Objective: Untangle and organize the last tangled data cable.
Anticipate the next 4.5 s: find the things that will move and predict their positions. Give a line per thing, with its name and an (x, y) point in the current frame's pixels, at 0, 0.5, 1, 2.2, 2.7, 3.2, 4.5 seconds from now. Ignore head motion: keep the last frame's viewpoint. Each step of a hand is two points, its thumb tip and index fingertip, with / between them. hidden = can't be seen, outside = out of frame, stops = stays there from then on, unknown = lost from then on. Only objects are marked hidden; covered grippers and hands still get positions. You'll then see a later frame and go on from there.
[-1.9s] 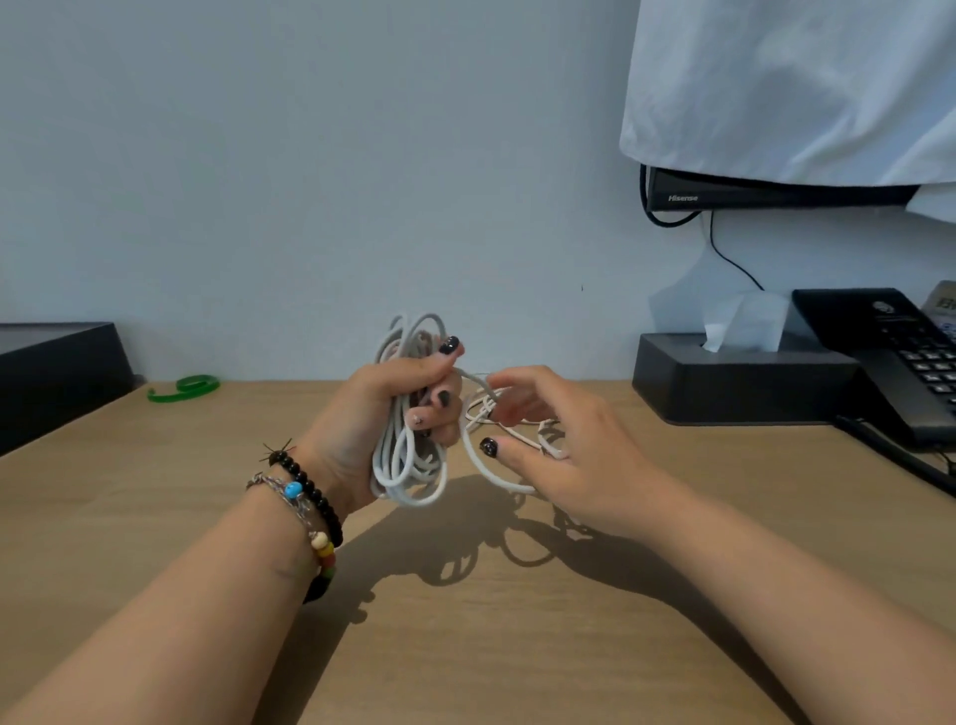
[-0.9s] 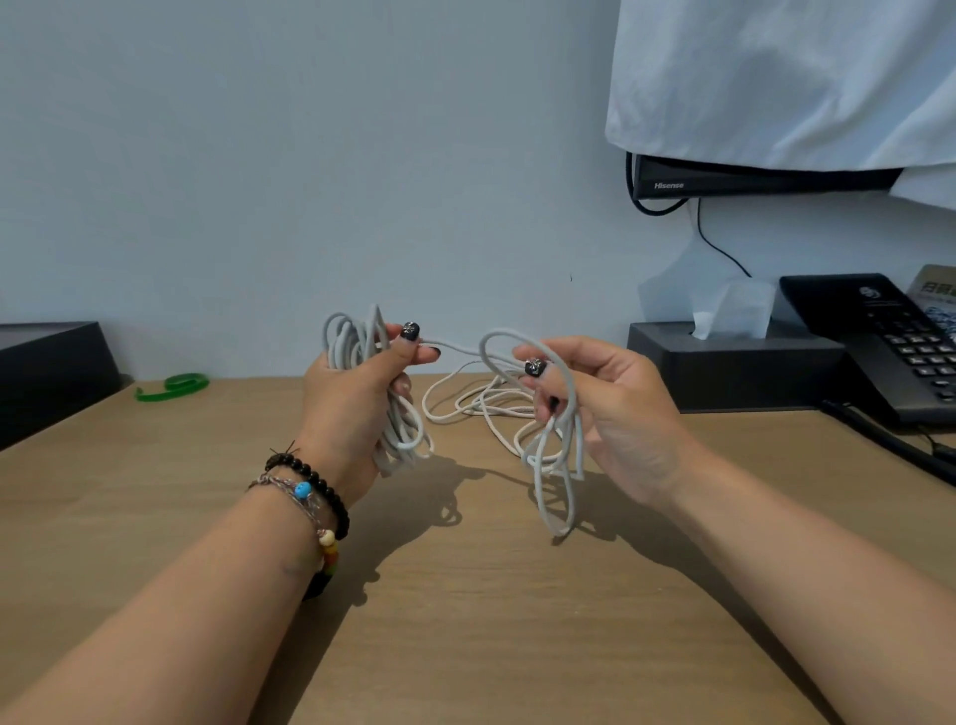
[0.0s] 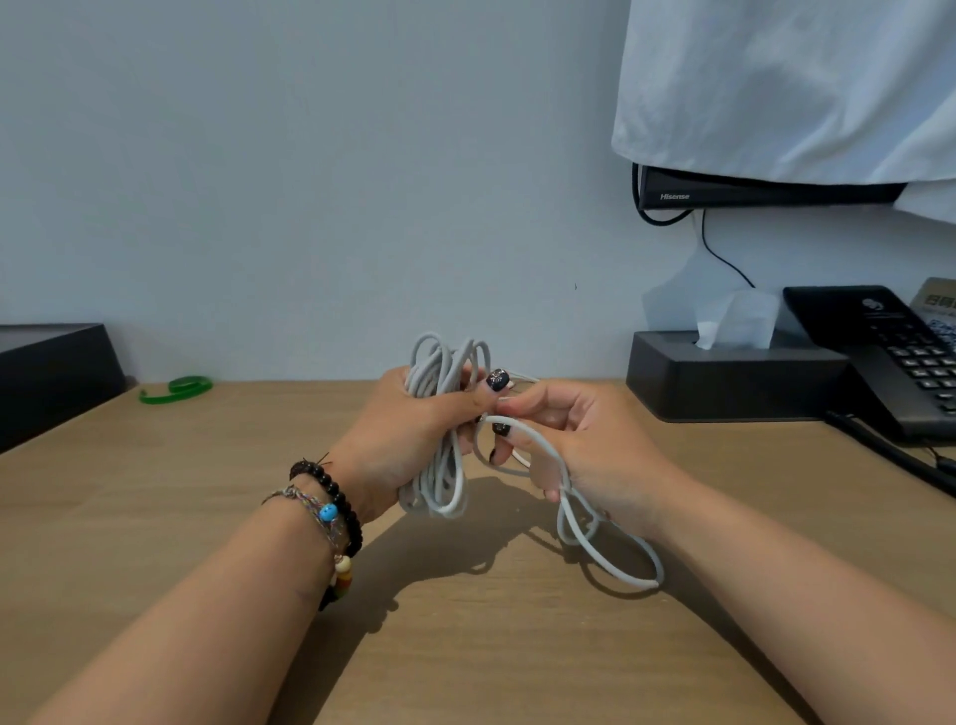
white data cable: (444, 433) (444, 420) (404, 390) (429, 444) (442, 471) (437, 477) (457, 429)
left hand: (494, 388)/(491, 403) (461, 329)/(474, 372) (385, 295)/(389, 331) (480, 392)/(469, 412) (489, 434)/(495, 452) (499, 433)/(483, 442) (486, 370)/(475, 366)
right hand: (499, 426)/(489, 419) (455, 456)/(483, 433) (497, 399)/(526, 415) (507, 440)/(520, 477) (496, 436)/(522, 457) (551, 384)/(530, 387) (491, 422)/(488, 457)

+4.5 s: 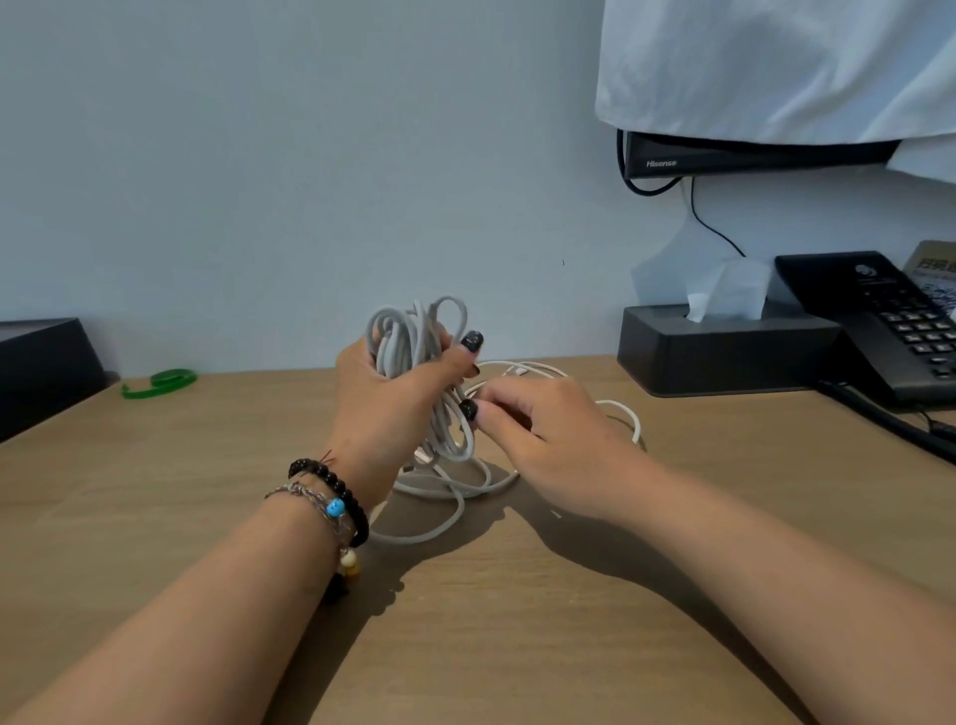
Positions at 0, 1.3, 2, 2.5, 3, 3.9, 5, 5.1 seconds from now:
white data cable: (441, 411) (316, 314) (305, 356) (412, 411) (456, 397) (400, 358) (449, 430) (440, 412)
left hand: (468, 350)/(457, 345) (360, 280)/(325, 297) (250, 265)/(274, 313) (466, 356)/(438, 367) (492, 424)/(475, 414) (439, 356)/(425, 359) (484, 390)/(518, 348) (468, 365)/(503, 336)
right hand: (474, 402)/(473, 439) (522, 355)/(534, 392) (468, 465)/(470, 481) (482, 470)/(502, 507) (497, 423)/(502, 448) (497, 378)/(506, 395) (491, 397)/(475, 425) (484, 388)/(491, 427)

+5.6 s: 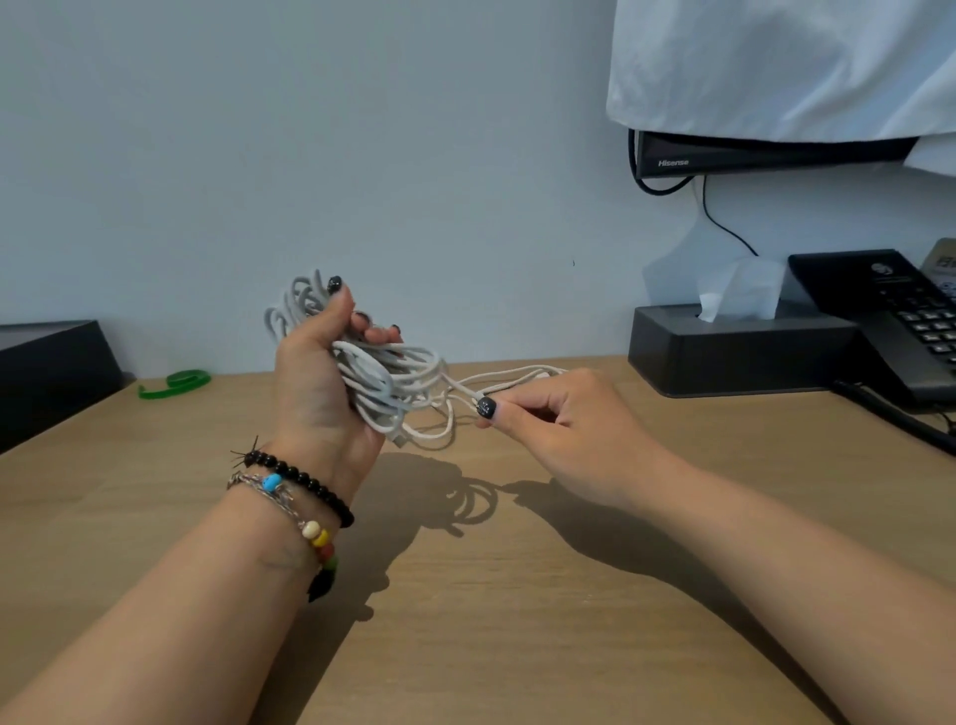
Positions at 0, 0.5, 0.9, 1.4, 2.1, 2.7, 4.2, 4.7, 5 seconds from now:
white data cable: (373, 371) (378, 377) (436, 359) (461, 440) (418, 396) (459, 426) (334, 383) (429, 421) (430, 416)
left hand: (350, 288)/(354, 316) (361, 281)/(352, 315) (495, 335)/(454, 354) (533, 412)/(504, 399) (436, 347)/(434, 352) (493, 399)/(517, 363) (306, 321)/(302, 338) (456, 372)/(449, 369) (448, 359)/(436, 355)
right hand: (488, 404)/(496, 439) (478, 469)/(489, 504) (478, 474)/(466, 505) (541, 385)/(524, 374) (548, 362)/(535, 361) (519, 392)/(509, 413) (580, 382)/(564, 372) (599, 376)/(569, 370) (583, 358)/(544, 356)

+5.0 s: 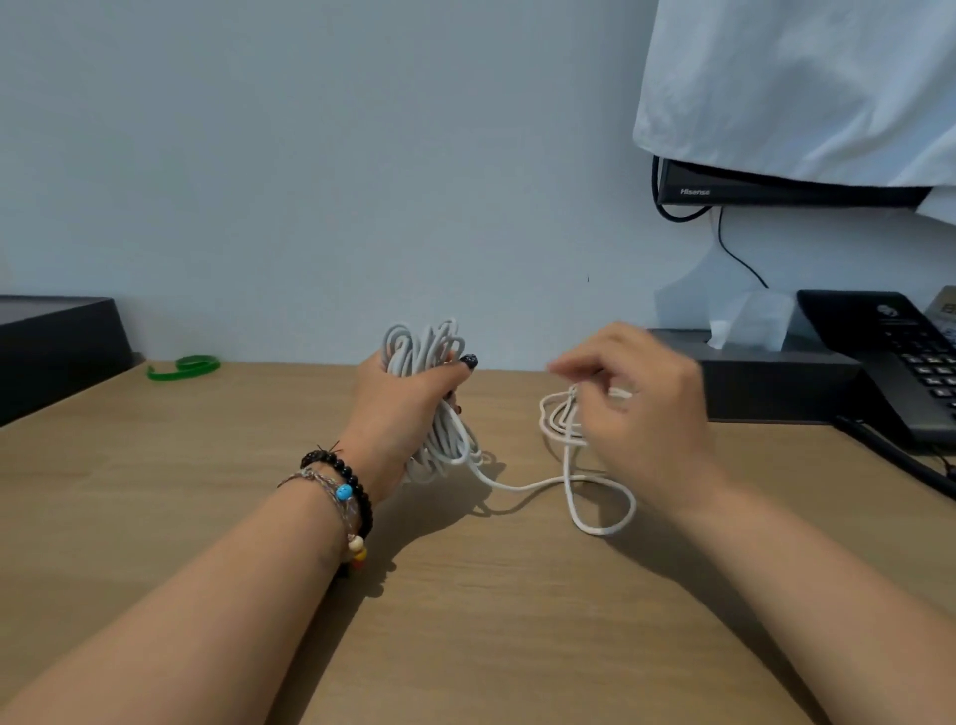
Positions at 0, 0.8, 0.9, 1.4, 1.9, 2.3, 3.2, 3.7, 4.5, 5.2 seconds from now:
white data cable: (444, 419) (339, 351) (368, 354) (451, 429) (476, 447) (462, 443) (436, 405) (466, 422) (468, 417) (448, 403)
left hand: (465, 364)/(454, 359) (322, 278)/(321, 314) (351, 274)/(348, 299) (514, 405)/(486, 386) (524, 425)/(530, 400) (502, 408)/(499, 397) (460, 343)/(455, 362) (514, 374)/(494, 362) (513, 368)/(486, 349) (486, 356)/(486, 351)
right hand: (599, 374)/(561, 368) (480, 479)/(487, 503) (479, 499)/(491, 520) (519, 455)/(507, 455) (527, 438)/(516, 439) (539, 392)/(548, 421) (523, 410)/(519, 420) (560, 368)/(538, 362) (492, 430)/(473, 430) (494, 417)/(460, 389)

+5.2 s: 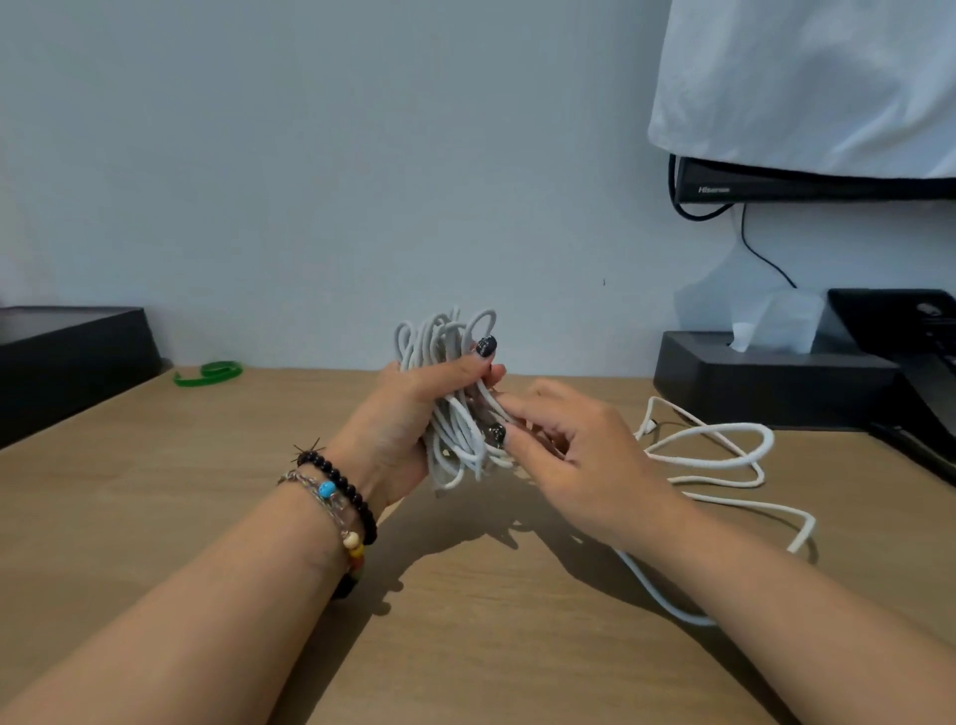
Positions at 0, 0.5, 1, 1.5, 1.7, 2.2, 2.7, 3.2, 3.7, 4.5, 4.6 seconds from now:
white data cable: (456, 411) (382, 371) (440, 405) (468, 438) (473, 450) (480, 470) (490, 402) (409, 376) (468, 420) (474, 429) (478, 432)
left hand: (493, 364)/(493, 358) (379, 302)/(350, 307) (486, 360)/(453, 343) (505, 424)/(504, 372) (509, 443)/(514, 393) (522, 464)/(521, 444) (509, 428)/(501, 404) (439, 343)/(436, 329) (507, 389)/(504, 383) (518, 405)/(530, 374) (520, 408)/(525, 374)
right hand: (502, 425)/(468, 396) (509, 449)/(493, 490) (528, 457)/(525, 493) (537, 443)/(519, 465) (540, 455)/(518, 471) (542, 434)/(537, 429) (548, 415)/(556, 418) (589, 356)/(621, 406) (577, 381)/(545, 391) (539, 405)/(544, 440) (533, 412)/(535, 444)

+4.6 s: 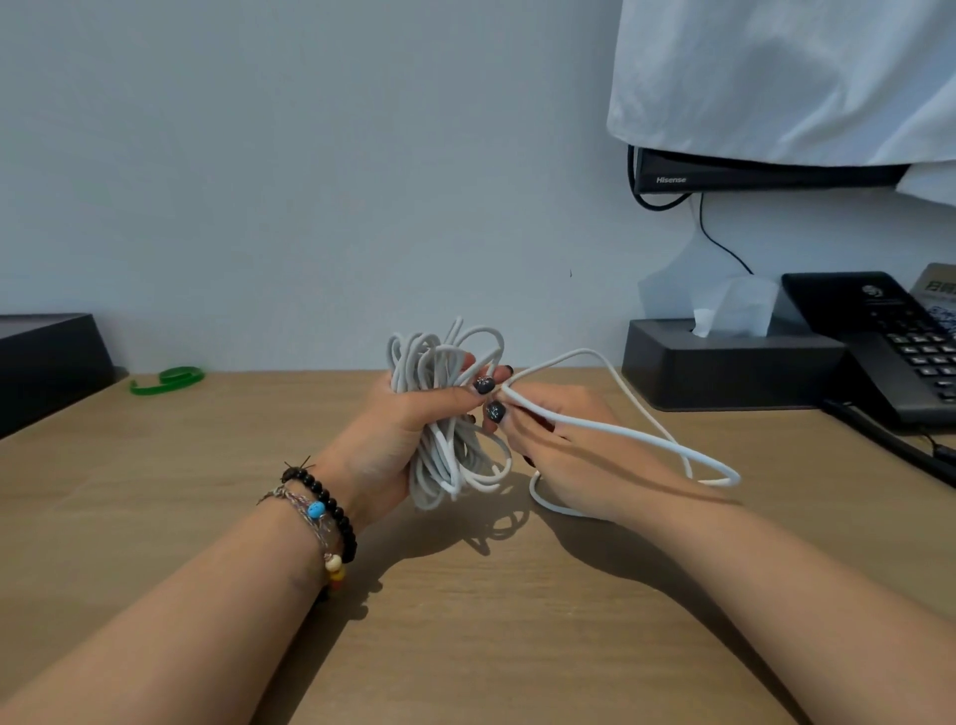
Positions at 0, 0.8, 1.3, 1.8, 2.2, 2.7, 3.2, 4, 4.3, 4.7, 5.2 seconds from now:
white data cable: (447, 428) (359, 368) (309, 348) (426, 405) (450, 418) (477, 423) (483, 425) (454, 421) (465, 437) (414, 392) (282, 346)
left hand: (487, 401)/(492, 367) (356, 310)/(357, 328) (291, 278)/(305, 302) (451, 365)/(449, 352) (475, 400)/(499, 372) (509, 459)/(517, 406) (515, 466)/(520, 421) (481, 385)/(481, 344) (512, 414)/(514, 378) (433, 356)/(419, 335) (276, 294)/(272, 303)
right hand: (502, 404)/(505, 436) (515, 382)/(501, 398) (479, 438)/(464, 475) (474, 464)/(479, 484) (508, 429)/(492, 448) (522, 413)/(490, 437) (559, 363)/(535, 351) (510, 394)/(486, 401) (492, 444)/(474, 461) (492, 421)/(474, 412) (517, 393)/(515, 456)

